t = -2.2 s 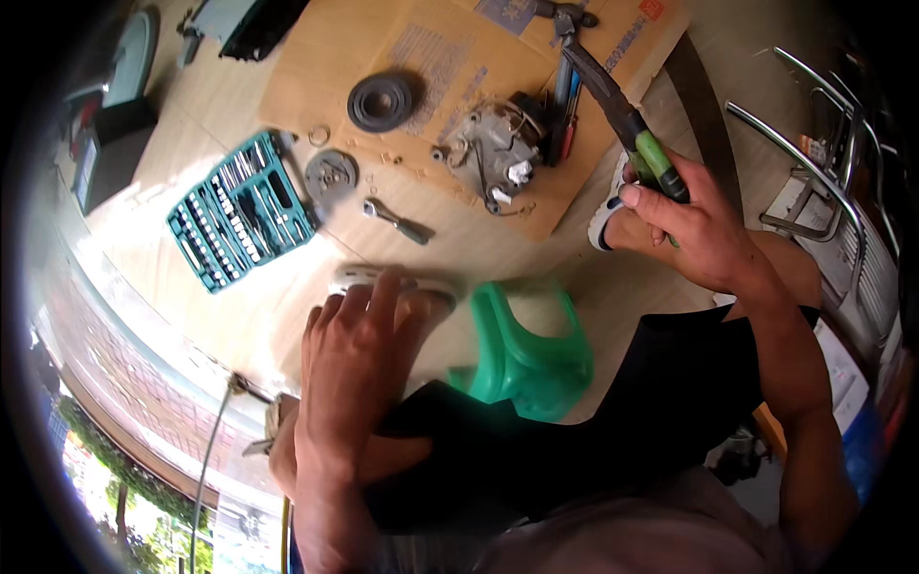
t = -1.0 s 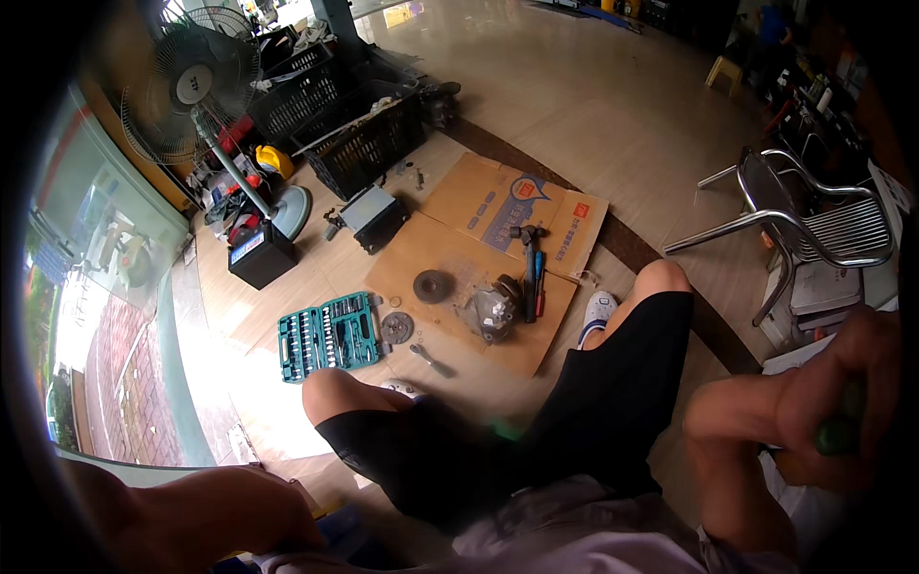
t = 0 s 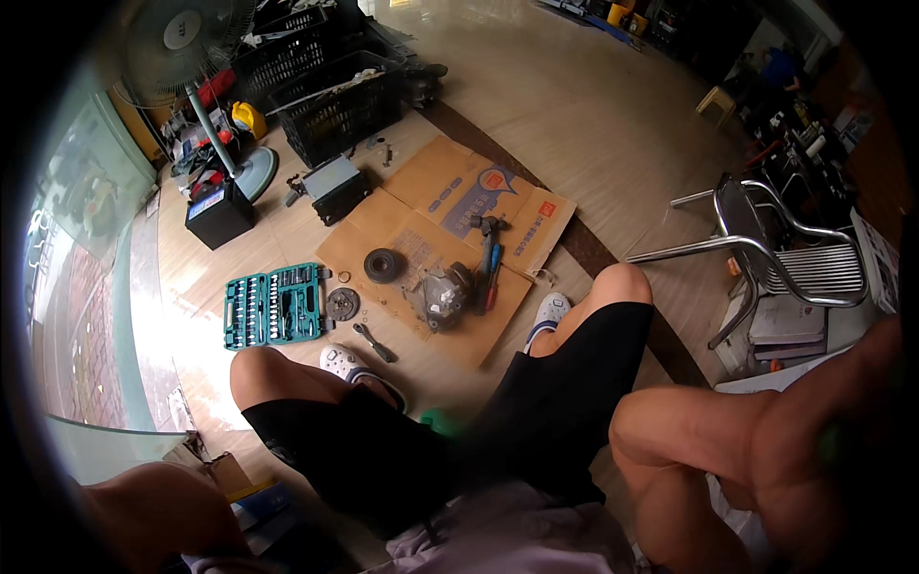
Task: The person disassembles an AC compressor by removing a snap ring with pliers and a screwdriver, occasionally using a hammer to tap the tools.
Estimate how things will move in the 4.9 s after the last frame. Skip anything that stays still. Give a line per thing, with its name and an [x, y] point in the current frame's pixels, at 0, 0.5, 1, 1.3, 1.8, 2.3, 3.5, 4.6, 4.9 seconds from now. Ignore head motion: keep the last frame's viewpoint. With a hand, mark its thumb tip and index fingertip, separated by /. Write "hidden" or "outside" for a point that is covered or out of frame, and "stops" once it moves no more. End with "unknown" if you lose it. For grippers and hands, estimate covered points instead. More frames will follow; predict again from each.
green-handled pliers: [830, 442] [767, 319] [539, 226] [482, 313] [470, 302] [476, 297] [483, 287] stops
left hand: [204, 464]/[147, 320] [154, 336]/[153, 230] [408, 266]/[393, 250] [444, 314]/[419, 273] [443, 309]/[414, 278] [443, 312]/[415, 279] [449, 311]/[416, 278] [449, 306]/[418, 279] [452, 301]/[421, 280]
right hand: [827, 441]/[855, 356] [775, 320]/[770, 232] [532, 246]/[535, 248] [483, 322]/[479, 335] [473, 314]/[462, 323] [479, 311]/[473, 316] [507, 295]/[489, 271] [498, 290]/[478, 272] [500, 293]/[477, 273]

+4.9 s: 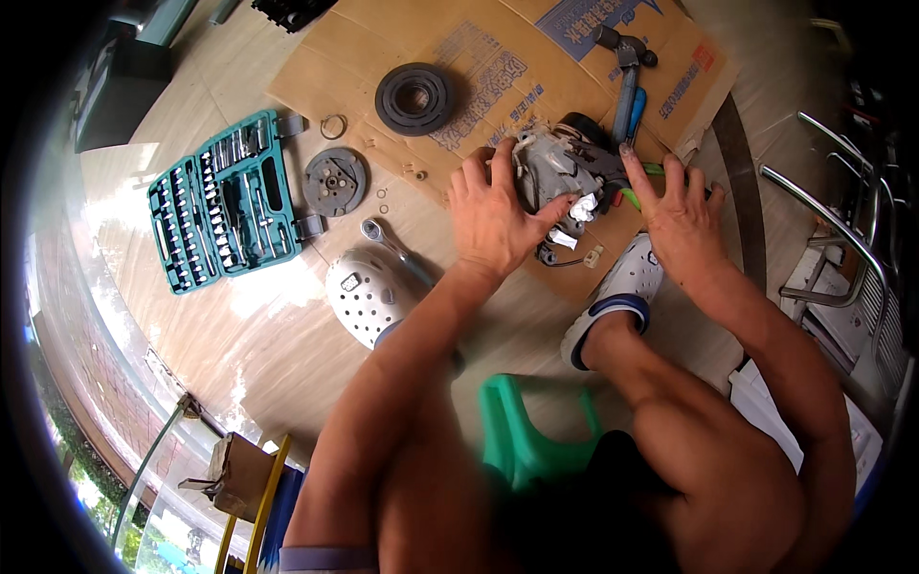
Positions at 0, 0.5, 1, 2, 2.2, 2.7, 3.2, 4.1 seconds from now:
green-handled pliers: [620, 174] [621, 171] [618, 176] [635, 198] [624, 194] [632, 135] [584, 30] [633, 100]
metal AC compressor: [554, 174] [558, 173] [553, 174] [547, 181] [543, 183] [554, 178] [566, 143] [563, 144]
left hand: [572, 201]/[504, 140] [567, 200]/[503, 138] [556, 206]/[495, 141] [507, 155]/[476, 141] [500, 154]/[486, 171] [513, 222]/[518, 212] [543, 211]/[531, 188] [507, 118]/[501, 132]
right hand: [653, 203]/[625, 153] [661, 193]/[623, 142] [661, 213]/[635, 154] [625, 198]/[609, 205] [611, 197]/[595, 202] [607, 159]/[607, 151] [585, 54]/[593, 55] [615, 114]/[610, 113]

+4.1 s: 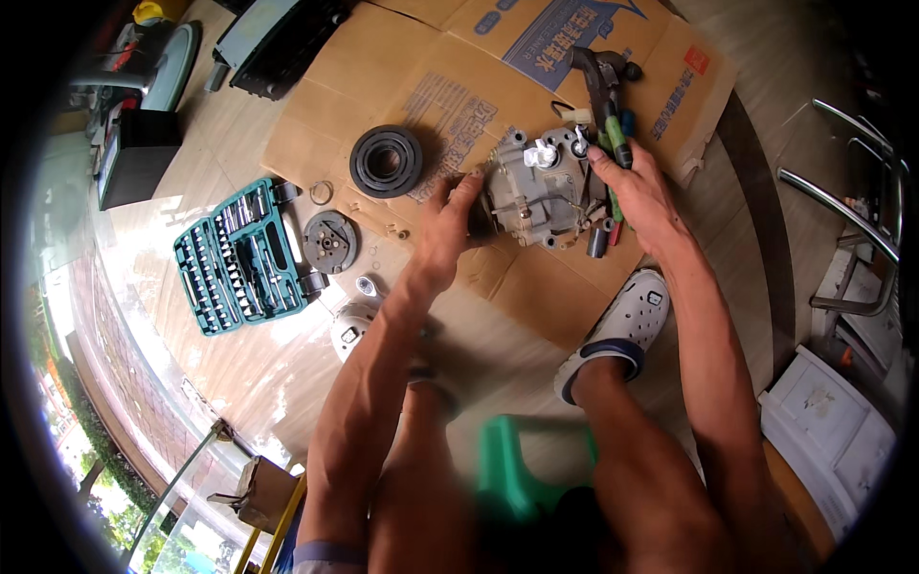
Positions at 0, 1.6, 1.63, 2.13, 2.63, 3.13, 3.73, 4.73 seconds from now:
green-handled pliers: [610, 126] [536, 289] [533, 286] [531, 283] [532, 279] [531, 281] [525, 280] [491, 402]
left hand: [474, 170]/[480, 179] [451, 189]/[458, 198] [451, 189]/[458, 199] [450, 190]/[456, 199] [453, 189]/[457, 199] [454, 189]/[457, 199] [457, 180]/[458, 190] [461, 168]/[464, 174]
right hand: [589, 148]/[590, 144] [541, 348]/[507, 326] [539, 343]/[509, 328] [535, 316]/[503, 319] [537, 305]/[506, 312] [543, 310]/[503, 322] [532, 338]/[490, 339] [516, 428]/[510, 431]

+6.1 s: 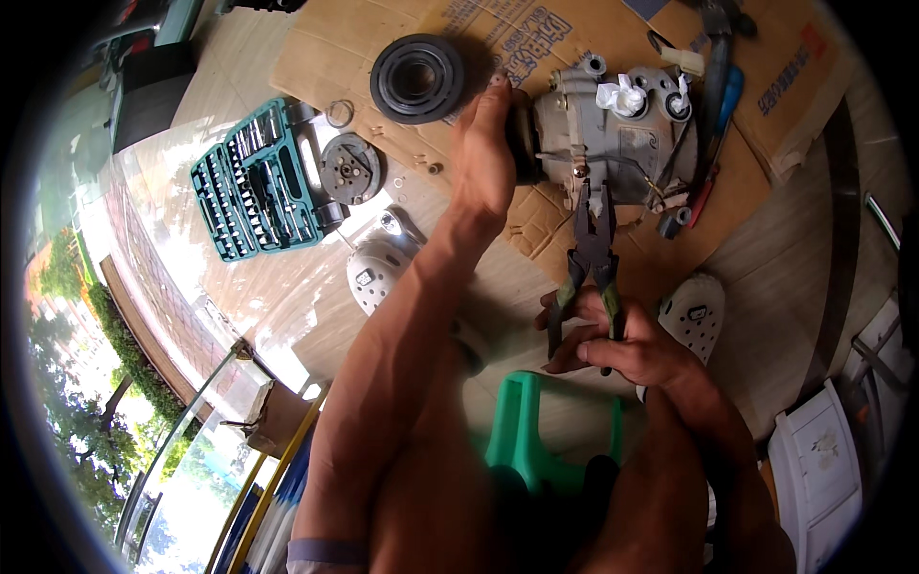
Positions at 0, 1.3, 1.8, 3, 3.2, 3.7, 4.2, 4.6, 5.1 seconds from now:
green-handled pliers: [592, 261] [573, 244] [571, 247] [570, 251] [575, 247] [593, 251] [598, 252] [572, 252] [560, 250]
left hand: [488, 82]/[524, 100] [493, 87]/[523, 106] [502, 85]/[525, 100] [521, 85]/[530, 98] [522, 88]/[531, 102] stops
right hand: [583, 357]/[549, 305] [575, 293]/[519, 286] [567, 300]/[513, 296] [567, 333]/[511, 316] [569, 332]/[517, 316] [604, 341]/[552, 320] [618, 336]/[565, 326] [568, 343]/[509, 305] [538, 351]/[478, 306]

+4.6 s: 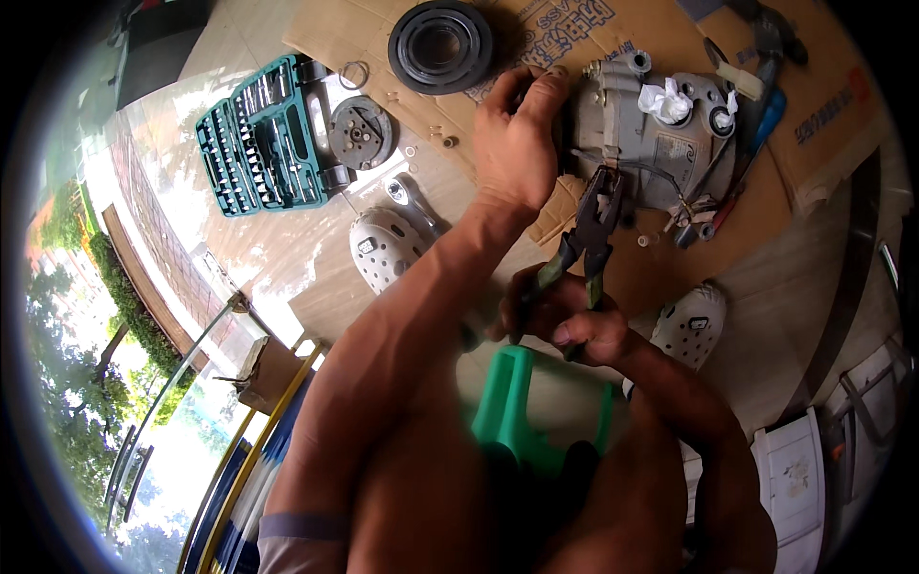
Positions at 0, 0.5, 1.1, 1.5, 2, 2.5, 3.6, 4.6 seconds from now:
green-handled pliers: [583, 247] [572, 244] [581, 246] [587, 249] [590, 253] [594, 251] [658, 261] [656, 253]
left hand: [552, 72]/[558, 86] [558, 76]/[556, 94] [558, 75]/[558, 96] [562, 80]/[559, 93] [564, 85]/[560, 94] [561, 82]/[559, 96] [526, 194]/[524, 144] [404, 286]/[407, 255]
right hand: [567, 339]/[513, 291] [536, 345]/[481, 290] [561, 343]/[498, 277] [571, 340]/[514, 275] [572, 345]/[522, 301] [576, 338]/[537, 300] [666, 301]/[691, 252] [685, 168]/[638, 129]

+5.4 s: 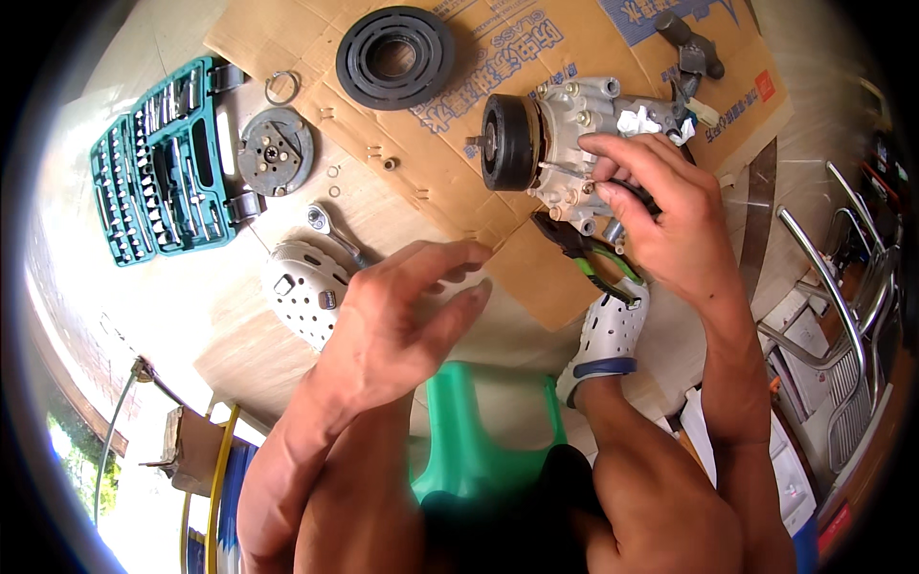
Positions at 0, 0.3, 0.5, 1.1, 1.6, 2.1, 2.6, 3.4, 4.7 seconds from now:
blue-handled screwdriver: [686, 128] [686, 128] [686, 128] [686, 128] [681, 150] [799, 176] [728, 169] [731, 239] [721, 95]
left hand: [468, 298]/[471, 252] [515, 216]/[514, 168] [539, 197]/[550, 154] [542, 159]/[506, 88] [528, 107]/[487, 88] [537, 104]/[497, 98] [553, 114]/[504, 106] [553, 114]/[510, 104] [524, 106]/[512, 102]
right hand: [613, 188]/[593, 145] [607, 177]/[581, 136] [634, 193]/[618, 147] [662, 100]/[685, 105] [691, 111]/[691, 114] unknown

